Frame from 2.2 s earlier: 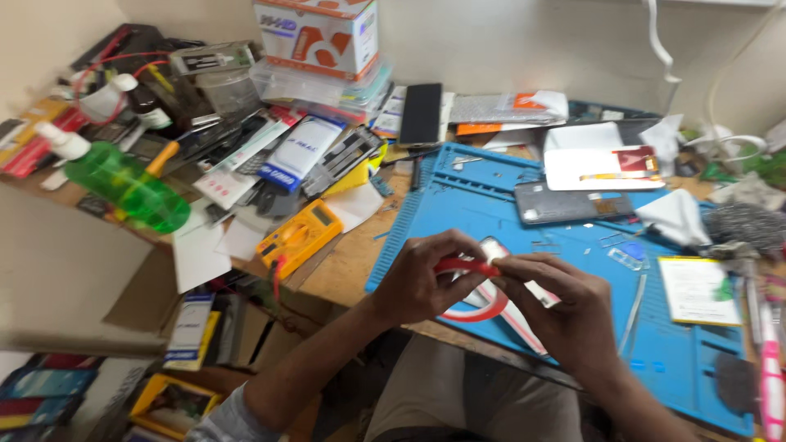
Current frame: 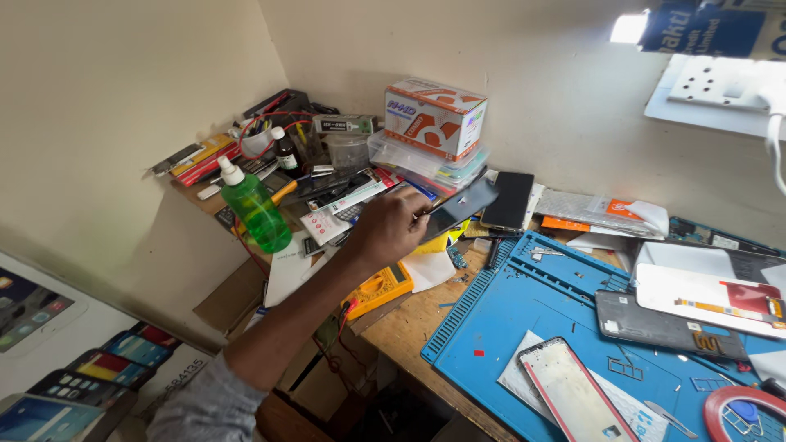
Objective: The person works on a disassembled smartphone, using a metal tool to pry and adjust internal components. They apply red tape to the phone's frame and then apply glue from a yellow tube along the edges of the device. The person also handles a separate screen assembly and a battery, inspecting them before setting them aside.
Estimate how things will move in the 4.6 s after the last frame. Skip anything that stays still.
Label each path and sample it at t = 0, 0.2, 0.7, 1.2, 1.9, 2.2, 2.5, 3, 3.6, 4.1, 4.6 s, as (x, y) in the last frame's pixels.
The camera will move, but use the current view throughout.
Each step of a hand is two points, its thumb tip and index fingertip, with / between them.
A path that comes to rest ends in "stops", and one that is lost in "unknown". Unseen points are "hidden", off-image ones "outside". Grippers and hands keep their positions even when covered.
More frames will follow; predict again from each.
phone frame with red tape strips: (577, 398) (577, 398) (577, 398) (577, 398) (577, 398) (577, 398) (577, 398) (577, 398) (577, 398) (577, 398) (546, 389)
silver and black phone chassis: (454, 209) (518, 238) (607, 301) (615, 306) (642, 302) (636, 290) (635, 281) (633, 283) (606, 244) (454, 265) (453, 277)
white paper sleeve: (587, 395) (587, 395) (587, 395) (587, 395) (587, 395) (587, 395) (587, 395) (587, 395) (587, 395) (587, 395) (544, 380)
left hand: (424, 223)/(424, 216) (485, 250)/(487, 245) (573, 306)/(575, 305) (553, 275)/(564, 266) (573, 300)/(591, 303) (576, 308)/(589, 301) (585, 309)/(593, 296) (588, 319)/(595, 303) (557, 277)/(567, 263) (438, 284)/(432, 277) (502, 397)/(519, 349)
right hand: (707, 414)/(713, 391) (704, 412)/(700, 378) (632, 346)/(625, 322) (684, 328)/(677, 303) (718, 314)/(727, 285) (660, 329)/(670, 292) (647, 337)/(655, 296) (644, 335)/(646, 298) (680, 315)/(673, 292) (574, 427)/(596, 376) outside/(593, 376)

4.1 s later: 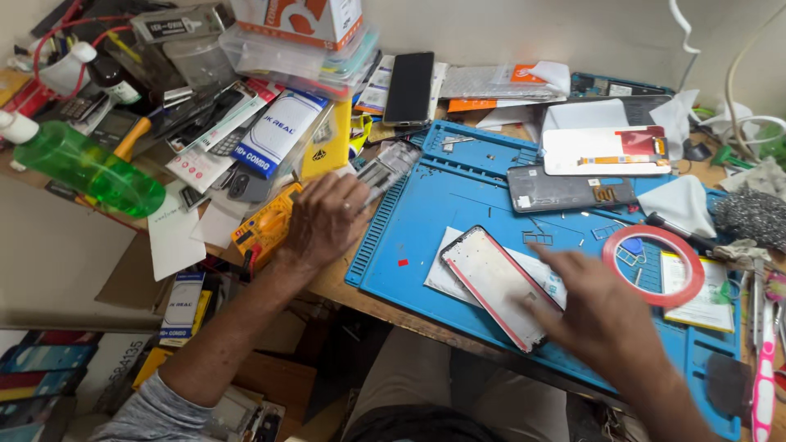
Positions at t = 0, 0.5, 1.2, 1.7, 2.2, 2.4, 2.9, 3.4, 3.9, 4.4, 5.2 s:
yellow glue tube with blue cap: (360, 131) (360, 131) (360, 131) (360, 131) (344, 96) (377, 93) (522, 408) (505, 394) (471, 274) (468, 278) (429, 220)
white paper sleeve: (496, 276) (491, 273) (493, 276) (511, 282) (511, 282) (511, 282) (511, 282) (511, 282) (509, 278) (508, 278) (502, 281)
left hand: (368, 199)/(359, 194) (452, 298)/(461, 248) (466, 300)/(477, 239) (357, 129)/(358, 116) (353, 114)/(333, 98) (353, 117)/(360, 116) (496, 391)/(508, 362) (482, 372)/(490, 347) (503, 295)/(491, 260) (502, 300)/(483, 260) (493, 186)/(491, 158)
right hand: (522, 304)/(538, 251) (528, 332)/(534, 253) (600, 302)/(628, 249) (625, 274)/(648, 246) (644, 306)/(670, 282) (667, 330)/(700, 309) (531, 427)/(540, 428) (483, 439)/(508, 395) (586, 308)/(574, 276) (585, 310)/(576, 275) (687, 252)/(692, 220)

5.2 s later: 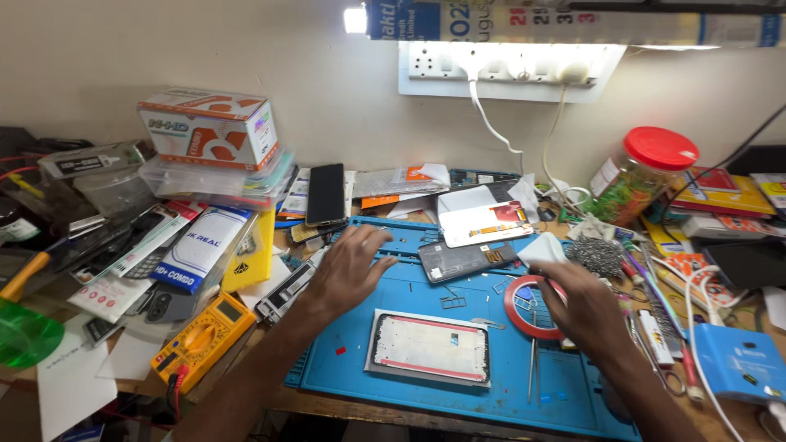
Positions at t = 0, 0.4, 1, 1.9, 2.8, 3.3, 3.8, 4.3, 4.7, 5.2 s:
yellow glue tube with blue cap: (346, 299) (328, 280) stops
phone screen assembly with flex cable: (485, 223) (468, 217) (438, 230) (432, 271) (422, 246) (410, 241) (407, 239) (410, 241) (412, 249) (415, 246)
red protective film: (507, 214) (507, 214) (464, 251) (451, 306) (454, 275) (445, 268) (442, 263) (442, 269) stops
left hand: (395, 263)/(389, 241) (437, 216)/(425, 195) (416, 200)/(417, 184) (444, 236)/(449, 224) (407, 214)/(417, 205) (398, 220)/(458, 219) (395, 219)/(450, 217) (394, 220)/(455, 220) (399, 224)/(456, 226) (400, 222)/(456, 224)
right hand: (540, 285)/(535, 262) (507, 216)/(513, 196) (473, 276)/(475, 237) (463, 226)/(465, 214) (472, 282)/(466, 256) (457, 276)/(453, 230) (491, 255)/(458, 233) (445, 277)/(453, 228) (448, 282)/(454, 231) (447, 271)/(448, 232)

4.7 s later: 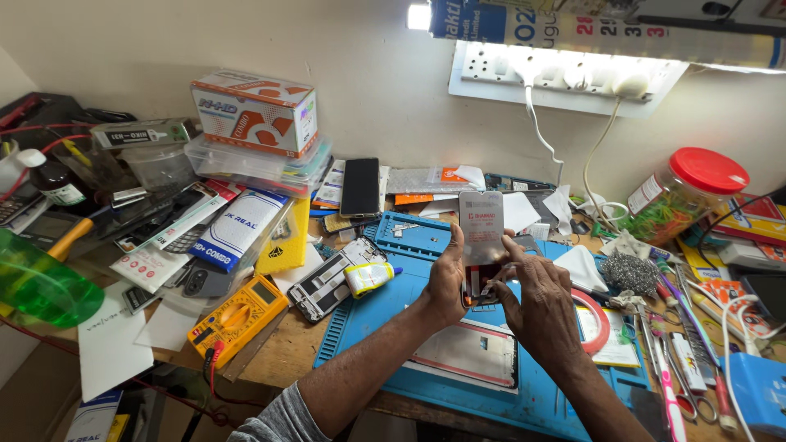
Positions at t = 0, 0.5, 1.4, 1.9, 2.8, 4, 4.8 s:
phone screen assembly with flex cable: (483, 248) (484, 246) (457, 222) (458, 227) (470, 321) (479, 331) (477, 335)
red protective film: (485, 279) (483, 280) (520, 247) (540, 229) stops
left hand: (450, 223)/(506, 233) (452, 222)/(507, 231) (431, 217)/(476, 205) (454, 256)/(467, 204) (503, 277)/(505, 249) (495, 288)/(505, 233) (491, 295)/(507, 251)
right hand: (494, 287)/(508, 237) (494, 277)/(502, 237) (569, 270)/(597, 240) (527, 302)/(532, 279) (514, 264)/(507, 247) (503, 267)/(507, 244) (508, 259)/(512, 251)

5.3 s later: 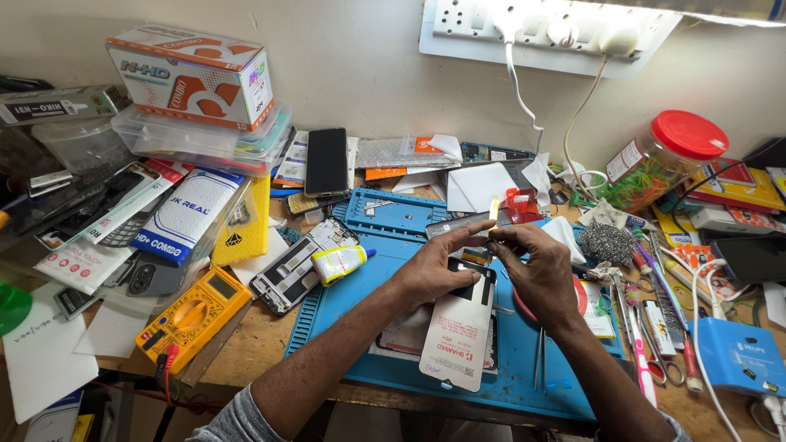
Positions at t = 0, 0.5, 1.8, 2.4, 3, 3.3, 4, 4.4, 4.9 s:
phone screen assembly with flex cable: (459, 324) (465, 325) (473, 315) (483, 295) (484, 294) (482, 294) (481, 291) (479, 287) (475, 281)
left hand: (475, 280)/(492, 222) (478, 279)/(490, 227) (487, 271)/(495, 216) (489, 267)/(495, 245) (490, 266)/(494, 248) (487, 264)/(494, 245) (486, 261)/(493, 241) (481, 257)/(488, 236) (476, 250)/(480, 237)
right hand: (493, 248)/(492, 235) (489, 248)/(493, 239) (569, 249)/(574, 231) (516, 269)/(526, 227) (503, 285)/(501, 271) (502, 288)/(500, 272) (497, 292)/(495, 279) (491, 306)/(486, 292) (483, 319)/(479, 304)

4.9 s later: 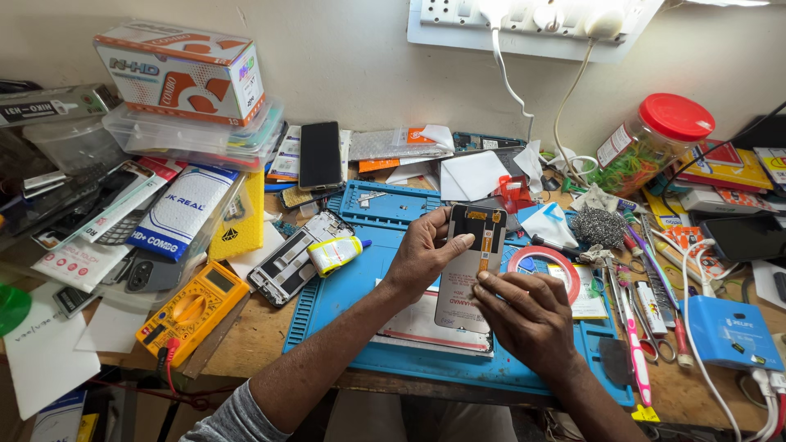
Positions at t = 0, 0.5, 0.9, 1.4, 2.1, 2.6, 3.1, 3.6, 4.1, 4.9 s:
yellow glue tube with blue cap: (336, 253) (336, 253) (336, 253) (336, 253) (336, 253) (336, 253) (336, 253) (336, 253) (336, 253) (343, 226)
phone screen assembly with flex cable: (470, 269) (476, 273) (474, 284) (468, 291) (474, 292) (468, 290) (462, 291) (504, 201) (473, 180) (464, 176)
left hand: (470, 238)/(474, 225) (477, 249)/(482, 229) (475, 232)/(478, 238) (476, 239)/(479, 244) (482, 255)/(479, 253) (479, 257)/(478, 253) (474, 258)/(481, 256) (342, 147)/(354, 138) (361, 143)/(363, 132) (340, 260)/(328, 217)
right hand: (479, 306)/(475, 291) (536, 219)/(519, 211) (494, 242)/(488, 234) (496, 244)/(486, 239) (498, 268)/(497, 253) (496, 267)/(493, 239) (517, 254)/(504, 263) (564, 191)/(555, 195) (520, 173)/(523, 178) (516, 304)/(520, 282)

